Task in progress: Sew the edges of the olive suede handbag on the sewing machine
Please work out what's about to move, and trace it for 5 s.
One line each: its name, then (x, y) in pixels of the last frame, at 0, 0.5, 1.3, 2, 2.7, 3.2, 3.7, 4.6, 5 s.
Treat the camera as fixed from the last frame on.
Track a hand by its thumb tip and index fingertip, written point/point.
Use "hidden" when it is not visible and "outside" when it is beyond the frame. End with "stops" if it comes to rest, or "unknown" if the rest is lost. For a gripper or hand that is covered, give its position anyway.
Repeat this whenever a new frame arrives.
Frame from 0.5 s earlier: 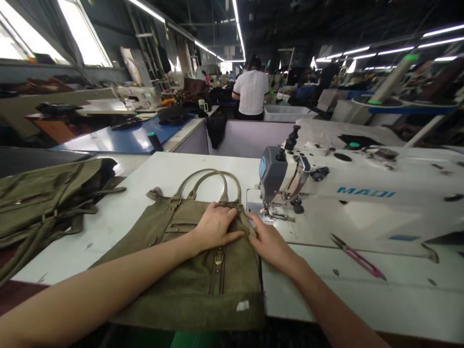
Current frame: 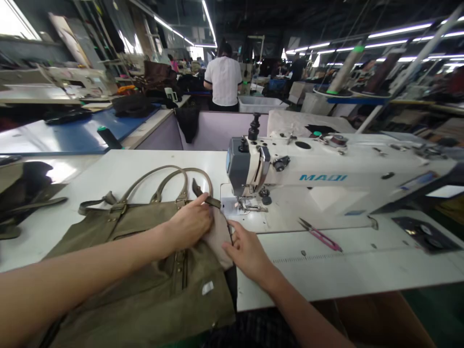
olive suede handbag with beige lining: (145, 271) (135, 280) (148, 278) (147, 277) (166, 236) (167, 241) (171, 229) (129, 283) (136, 302)
left hand: (202, 224)/(204, 226) (205, 222)/(224, 214) (226, 221)/(219, 208) (225, 222)/(219, 219) (234, 199)/(233, 195) (234, 202)/(232, 198) (229, 194)/(232, 188) outside (209, 293)/(231, 281)
right hand: (225, 245)/(224, 222) (233, 257)/(224, 241) (241, 283)/(225, 280) (235, 314)/(223, 319) (244, 255)/(234, 263) (249, 263)/(236, 270) (247, 256)/(234, 263) (237, 284)/(220, 285) (241, 302)/(225, 298)

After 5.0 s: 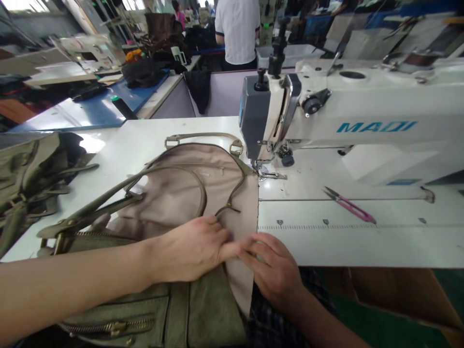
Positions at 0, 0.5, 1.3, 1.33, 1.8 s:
olive suede handbag with beige lining: (156, 246) (160, 245) (172, 238) (173, 235) (180, 215)
left hand: (223, 247)/(244, 240) (233, 250)/(247, 244) (242, 241)/(258, 233) (244, 240)/(259, 231) (243, 217)/(251, 211)
right hand: (253, 258)/(238, 253) (257, 282)/(239, 266) (268, 266)/(251, 262) (269, 264)/(252, 260) (266, 230)/(250, 225)

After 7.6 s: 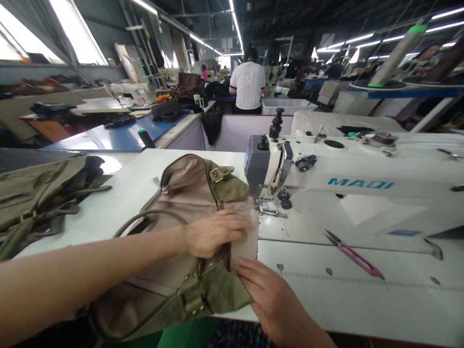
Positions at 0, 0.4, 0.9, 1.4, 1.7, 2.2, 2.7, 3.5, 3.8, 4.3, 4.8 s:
olive suede handbag with beige lining: (178, 246) (176, 255) (180, 244) (180, 237) (186, 243) (187, 240) (189, 235) (199, 209) (200, 203) (203, 191) (200, 187)
left hand: (222, 245)/(250, 239) (234, 232)/(254, 220) (233, 218)/(252, 209) (221, 334)/(226, 315) (219, 307)/(249, 275) (212, 321)/(249, 270) (213, 313)/(251, 268) (231, 255)/(252, 243) (238, 237)/(254, 232) (240, 215)/(253, 211) (235, 211)/(248, 205)
right hand: (254, 289)/(233, 276) (265, 290)/(241, 277) (262, 264)/(242, 256) (260, 273)/(238, 264) (258, 299)/(244, 297) (262, 298)/(248, 296) (269, 293)/(251, 293) (270, 256)/(252, 247) (268, 240)/(253, 232) (265, 236)/(256, 220) (265, 235)/(257, 221)

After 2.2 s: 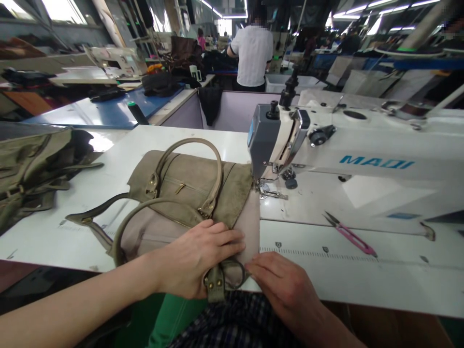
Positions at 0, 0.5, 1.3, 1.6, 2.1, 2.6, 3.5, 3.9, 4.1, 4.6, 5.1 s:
olive suede handbag with beige lining: (185, 217) (187, 213) (197, 188) (198, 182) (201, 169) (199, 165) (174, 202) (101, 204) (112, 189) (140, 213) (124, 248)
left hand: (210, 291)/(247, 247) (211, 284)/(249, 245) (229, 233)/(251, 222) (237, 217)/(254, 212) (240, 196)/(253, 192) (235, 192)/(248, 186) (118, 252)/(129, 201) (123, 334)/(170, 256) (142, 102)/(150, 103) (141, 245)/(162, 213) (190, 253)/(194, 224)
right hand: (260, 272)/(246, 270) (267, 268)/(249, 268) (269, 234)/(251, 226) (267, 220)/(253, 212) (264, 216)/(256, 200) (265, 216)/(257, 201) (237, 258)/(229, 229) (187, 202)/(184, 191) (209, 184)/(207, 172) (191, 231)/(175, 211) (210, 205)/(212, 214)

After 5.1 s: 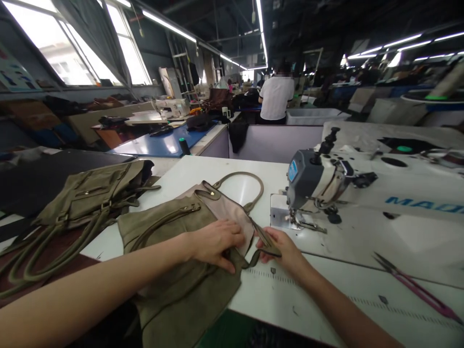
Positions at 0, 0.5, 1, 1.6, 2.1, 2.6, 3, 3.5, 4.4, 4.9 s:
olive suede handbag with beige lining: (185, 261) (193, 233) (188, 239) (200, 271) (199, 277) (229, 229) (229, 242) (231, 244) (228, 238) (231, 251)
left hand: (234, 277)/(237, 248) (228, 160)/(202, 167) (233, 193)/(235, 192) (266, 231)/(256, 219) (265, 226)/(258, 222) (284, 206)/(280, 201) (288, 212)/(285, 207) (286, 211)/(283, 208) (264, 227)/(269, 226) unknown
right hand: (256, 230)/(254, 239) (219, 301)/(206, 276) (224, 342)/(225, 299) (262, 328)/(250, 313) (268, 319)/(247, 316) (285, 273)/(265, 264) (294, 285)/(272, 280) (300, 282)/(279, 269) (299, 307)/(277, 278) (304, 315)/(276, 281)

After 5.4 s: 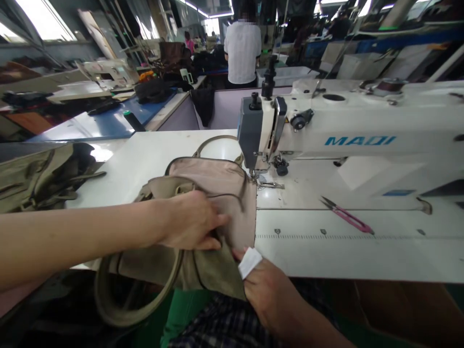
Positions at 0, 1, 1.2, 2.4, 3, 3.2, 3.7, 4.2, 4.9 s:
olive suede handbag with beige lining: (185, 232) (184, 232) (189, 226) (174, 213) (176, 227) (175, 227) (176, 226) (182, 224) (184, 206)
left hand: (218, 248)/(227, 228) (247, 238)/(258, 229) (244, 231)/(254, 223) (234, 257)/(224, 261) (223, 214)/(249, 192) (221, 213)/(246, 190) (221, 214)/(250, 197) (219, 219)/(250, 203) (219, 197)/(249, 189)
right hand: (233, 289)/(219, 281) (257, 268)/(243, 262) (258, 257)/(242, 248) (257, 212)/(239, 206) (265, 204)/(257, 193) (259, 211)/(246, 199) (261, 209)/(252, 211) (264, 214)/(253, 212) (256, 199)/(250, 199)

